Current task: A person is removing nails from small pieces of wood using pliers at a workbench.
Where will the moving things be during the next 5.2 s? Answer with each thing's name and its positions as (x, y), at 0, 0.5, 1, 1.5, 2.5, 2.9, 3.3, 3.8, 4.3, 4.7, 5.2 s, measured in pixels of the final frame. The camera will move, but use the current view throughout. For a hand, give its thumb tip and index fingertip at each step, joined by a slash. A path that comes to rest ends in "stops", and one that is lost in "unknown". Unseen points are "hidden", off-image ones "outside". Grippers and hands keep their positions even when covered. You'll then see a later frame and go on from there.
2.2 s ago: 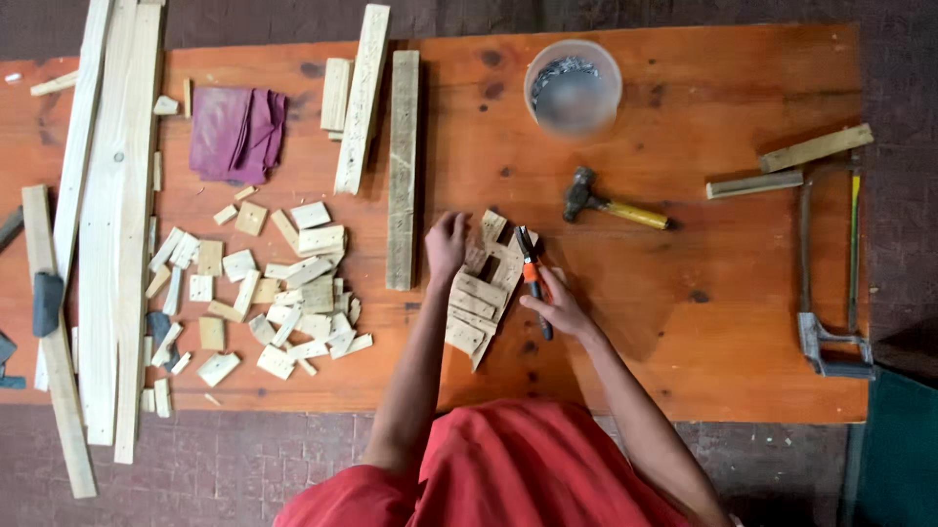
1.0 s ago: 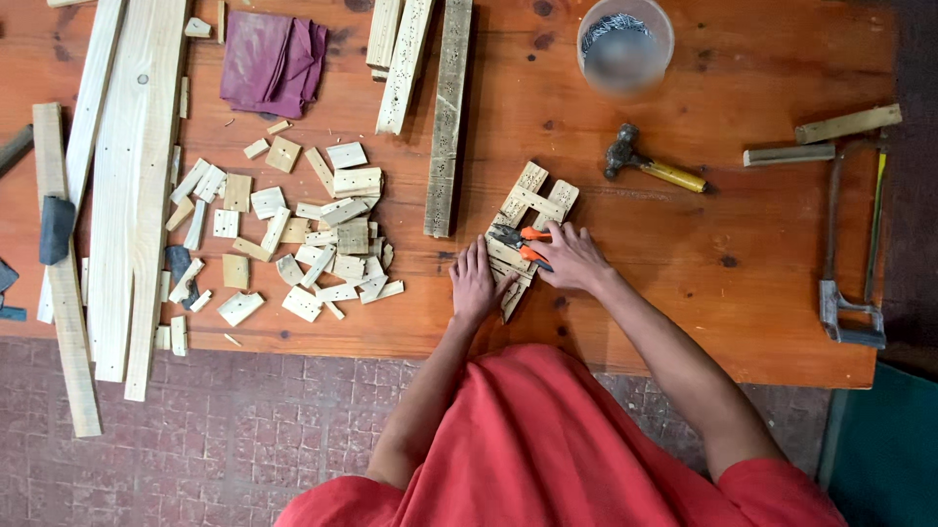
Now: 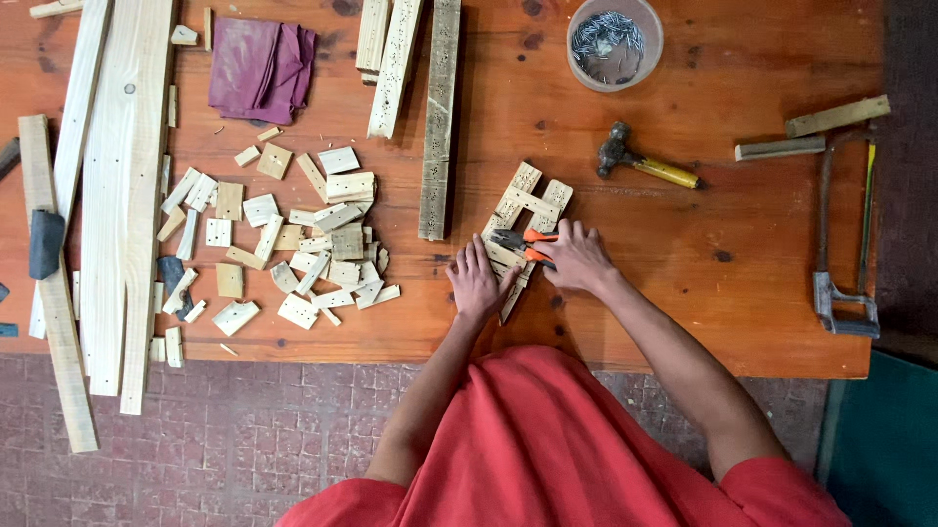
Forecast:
right hand: (545, 270)/(540, 249) (533, 268)/(532, 251) (536, 268)/(532, 253) (526, 269)/(525, 249) (521, 270)/(524, 260) (540, 274)/(540, 255) (534, 268)/(534, 250) (533, 275)/(535, 252) (539, 272)/(531, 247) (538, 272)/(530, 250) (536, 276)/(528, 257)

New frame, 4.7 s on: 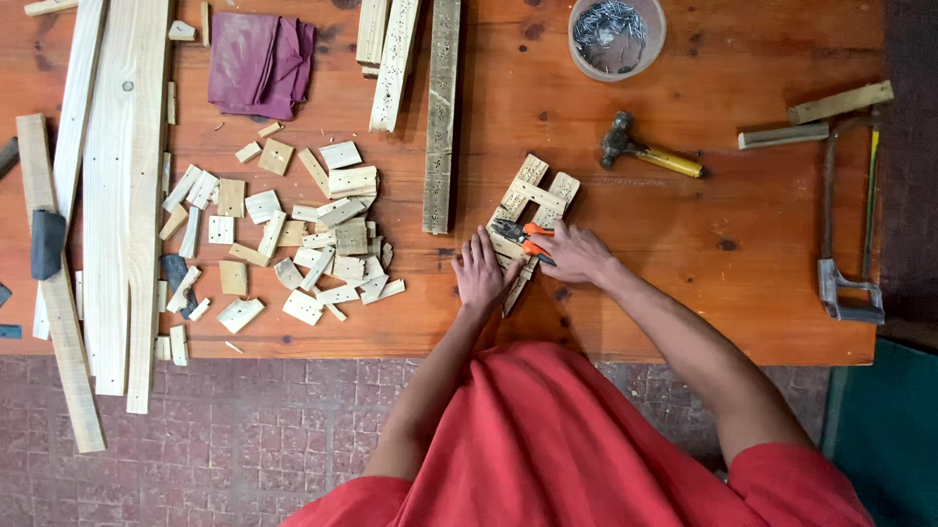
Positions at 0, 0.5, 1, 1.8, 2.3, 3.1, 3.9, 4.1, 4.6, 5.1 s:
orange-handled pliers: (529, 239) (529, 240) (528, 242) (526, 238) (524, 247) (523, 254) (618, 178) (628, 181) (617, 197) (571, 224)
small metal nail: hidden hidden hidden hidden hidden (506, 216) (586, 94) (590, 62) hidden hidden
left hand: (525, 261)/(481, 228) (524, 262)/(482, 228) (519, 251)/(484, 227) (518, 245)/(485, 231) (517, 241)/(484, 228) (513, 225)/(512, 222) (588, 97)/(585, 99) (589, 68)/(585, 70) (560, 105)/(563, 103) (512, 217)/(516, 213)
right hand: (543, 263)/(535, 241) (541, 267)/(533, 248) (543, 269)/(534, 248) (533, 264)/(528, 243) (520, 279)/(525, 248) (513, 270)/(517, 249) (613, 194)/(605, 182) (624, 195)/(614, 185) (612, 212)/(604, 200) (564, 237)/(561, 228)

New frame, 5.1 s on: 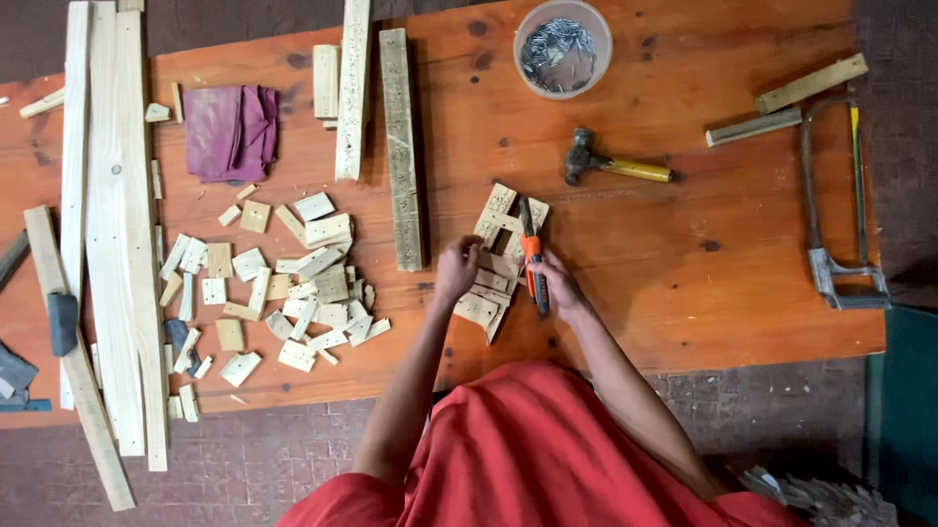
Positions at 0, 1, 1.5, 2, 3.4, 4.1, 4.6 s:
orange-handled pliers: (532, 250) (526, 252) (517, 257) (465, 280) (504, 306) (508, 298) (511, 296)
small rectangular wood block: (497, 265) (508, 254) (487, 265) (342, 239) (315, 262) stops
left hand: (478, 247)/(484, 242) (481, 246)/(484, 234) (463, 260)/(458, 238) (316, 243)/(307, 233) (469, 317)/(465, 286) (492, 317)/(476, 280) (499, 316)/(478, 277)
right hand: (525, 265)/(523, 255) (516, 263)/(516, 257) (506, 274)/(510, 262) (457, 299)/(459, 289) (495, 340)/(507, 314) (510, 324)/(527, 292) (511, 321)/(528, 293)

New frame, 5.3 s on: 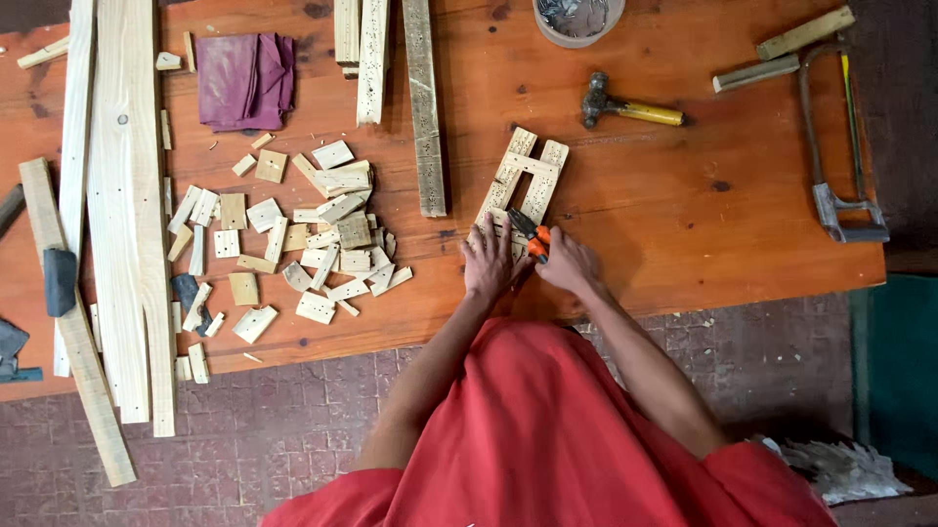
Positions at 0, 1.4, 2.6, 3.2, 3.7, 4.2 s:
orange-handled pliers: (538, 242) (540, 246) (541, 243) (544, 239) (543, 236) (574, 214)
left hand: (531, 261)/(507, 220) (526, 262)/(507, 220) (527, 263)/(508, 220) (528, 264)/(508, 221) (528, 264)/(509, 220) (517, 236)/(508, 210)
right hand: (537, 266)/(551, 238) (537, 268)/(551, 249) (540, 270)/(553, 252) (548, 262)/(558, 234) (540, 256)/(554, 237) (569, 245)/(580, 223)

